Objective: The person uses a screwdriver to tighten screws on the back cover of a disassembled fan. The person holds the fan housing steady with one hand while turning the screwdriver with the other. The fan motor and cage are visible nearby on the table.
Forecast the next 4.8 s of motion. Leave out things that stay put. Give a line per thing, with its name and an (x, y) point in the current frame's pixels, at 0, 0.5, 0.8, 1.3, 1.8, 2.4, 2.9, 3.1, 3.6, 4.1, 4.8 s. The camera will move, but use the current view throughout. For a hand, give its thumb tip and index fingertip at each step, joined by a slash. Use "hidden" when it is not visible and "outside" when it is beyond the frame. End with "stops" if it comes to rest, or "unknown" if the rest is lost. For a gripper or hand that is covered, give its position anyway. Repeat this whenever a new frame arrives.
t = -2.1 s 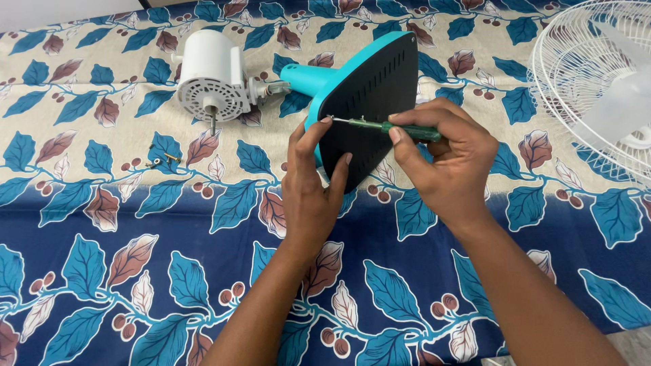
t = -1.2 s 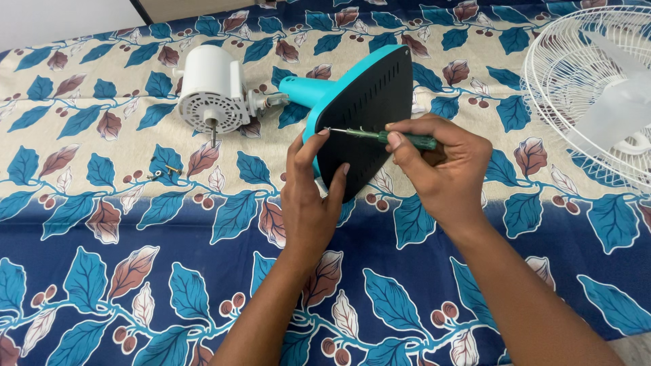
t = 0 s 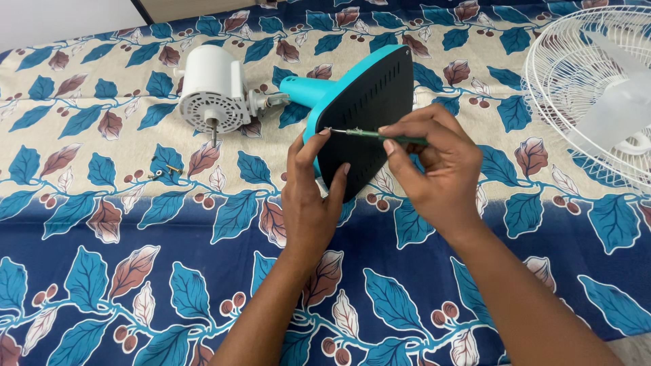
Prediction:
green-handled screwdriver: (379, 136) (364, 138) (372, 141) (381, 142) (377, 145) (374, 146) (373, 140) (372, 138) (370, 139) (370, 141) (382, 139)
left hand: (346, 165)/(321, 130) (344, 166)/(318, 131) (344, 166)/(320, 132) (345, 167)/(319, 129) (345, 168)/(321, 133) (345, 167)/(320, 132) (345, 164)/(320, 132) (344, 166)/(320, 134) (345, 167)/(301, 123) (346, 166)/(303, 122) (350, 168)/(307, 125)
right hand: (390, 144)/(384, 129) (380, 146)/(372, 135) (376, 148)/(370, 135) (385, 145)/(381, 135) (380, 149)/(376, 137) (380, 145)/(374, 138) (378, 146)/(373, 134) (377, 147)/(371, 133) (374, 151)/(369, 137) (371, 150)/(369, 134) (353, 154)/(360, 139)

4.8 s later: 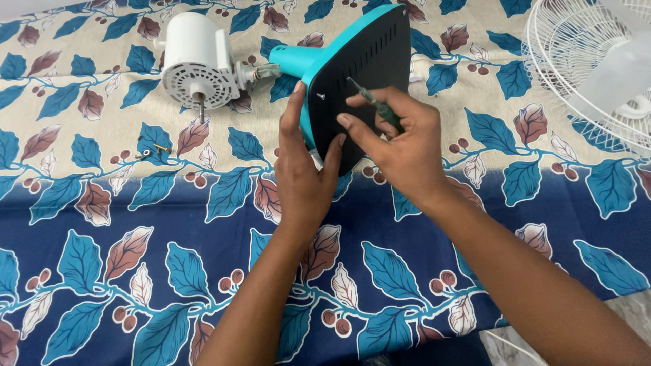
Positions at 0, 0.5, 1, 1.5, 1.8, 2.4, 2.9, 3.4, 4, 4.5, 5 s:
teal and black fan base with white motor: (358, 77) (359, 63) (353, 79) (310, 96) (300, 96) (312, 80) (316, 65) (240, 58) (276, 49) (284, 50) (288, 50)
green-handled screwdriver: (376, 104) (335, 90) (429, 60) (478, 86) (471, 83) (473, 74) (408, 112) (403, 107) (408, 104) (406, 108) (405, 110)
small silver screw: (320, 96) (317, 94) (399, 67) (452, 96) (446, 94) (441, 100) stops
left hand: (343, 136)/(296, 89) (341, 137)/(294, 86) (338, 131)/(288, 83) (257, 120)/(210, 101) (248, 117)/(220, 103) (308, 115)/(278, 102) (281, 99)/(272, 87) (277, 101)/(292, 87) (319, 96)/(308, 83) (326, 99)/(307, 85) (328, 99)/(307, 89)
right hand: (346, 121)/(353, 104) (318, 98)/(322, 89) (402, 73)/(407, 66) (459, 98)/(461, 93) (454, 95)/(455, 91) (480, 80)/(456, 81) (406, 116)/(397, 114) (404, 115)/(393, 103) (409, 112)/(401, 100) (408, 116)/(400, 107) (409, 115)/(398, 108)

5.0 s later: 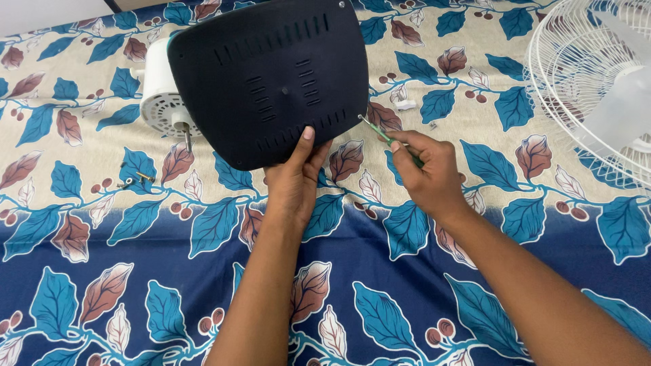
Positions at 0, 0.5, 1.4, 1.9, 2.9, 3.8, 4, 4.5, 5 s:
teal and black fan base with white motor: (270, 82) (278, 83) (298, 80) (293, 83) (287, 85) (287, 84) (287, 85) (282, 91) (272, 89)
green-handled screwdriver: (392, 142) (392, 143) (390, 149) (388, 149) (390, 150) (391, 144) (391, 145) (379, 161) (369, 170)
left hand: (310, 132)/(292, 120) (313, 130)/(293, 115) (316, 130)/(286, 121) (311, 130)/(279, 120) (309, 130)/(289, 120) (310, 128)/(285, 119) (310, 128)/(280, 130) (282, 128)/(292, 117) (328, 133)/(319, 127)
right hand: (395, 147)/(385, 139) (389, 147)/(381, 139) (383, 150)/(379, 147) (383, 155)/(382, 142) (382, 150)/(381, 145) (387, 147)/(385, 144) (387, 147)/(384, 143) (370, 162)/(369, 161) (361, 178)/(356, 174)

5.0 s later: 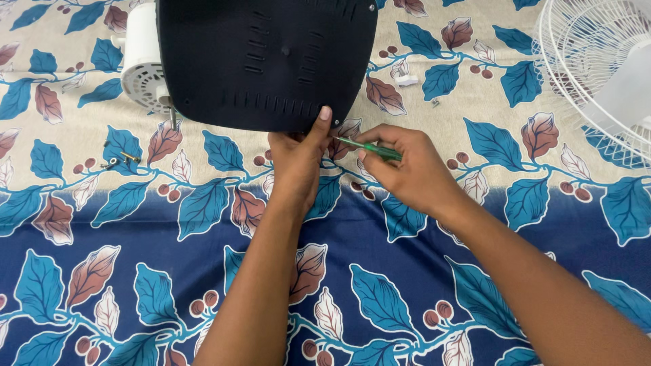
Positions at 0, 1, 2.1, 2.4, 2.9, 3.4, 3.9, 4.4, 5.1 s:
teal and black fan base with white motor: (267, 59) (272, 65) (289, 59) (292, 59) (288, 58) (302, 62) stops
green-handled screwdriver: (370, 148) (372, 141) (367, 139) (370, 146) (365, 140) (373, 144) (359, 138) stops
right hand: (362, 157)/(356, 152) (367, 147)/(360, 139) (385, 152)/(364, 133) (368, 153)/(360, 136) (373, 141)/(360, 148) (372, 153)/(365, 140) (385, 159)/(363, 135) (370, 155)/(361, 138) (369, 149)/(362, 140)

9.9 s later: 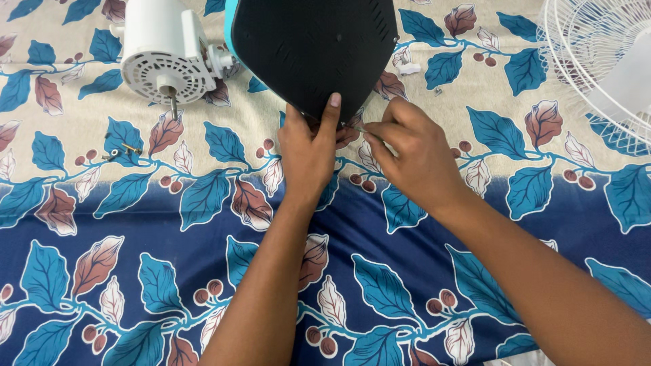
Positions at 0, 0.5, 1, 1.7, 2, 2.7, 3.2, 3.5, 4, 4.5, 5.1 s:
teal and black fan base with white motor: (311, 52) (312, 52) (316, 53) (322, 32) (319, 33) stops
green-handled screwdriver: (364, 131) (379, 136) (378, 134) (375, 133) (380, 134) (382, 136) (391, 127) (389, 131) stops
right hand: (367, 140)/(366, 129) (372, 140)/(371, 133) (373, 141)/(370, 128) (372, 143)/(372, 132) (371, 142)/(376, 130) (375, 143)/(374, 133) (384, 134)/(386, 121) (383, 136)/(385, 128) (381, 138)/(381, 130) (379, 139)/(379, 125) (377, 138)/(378, 134)

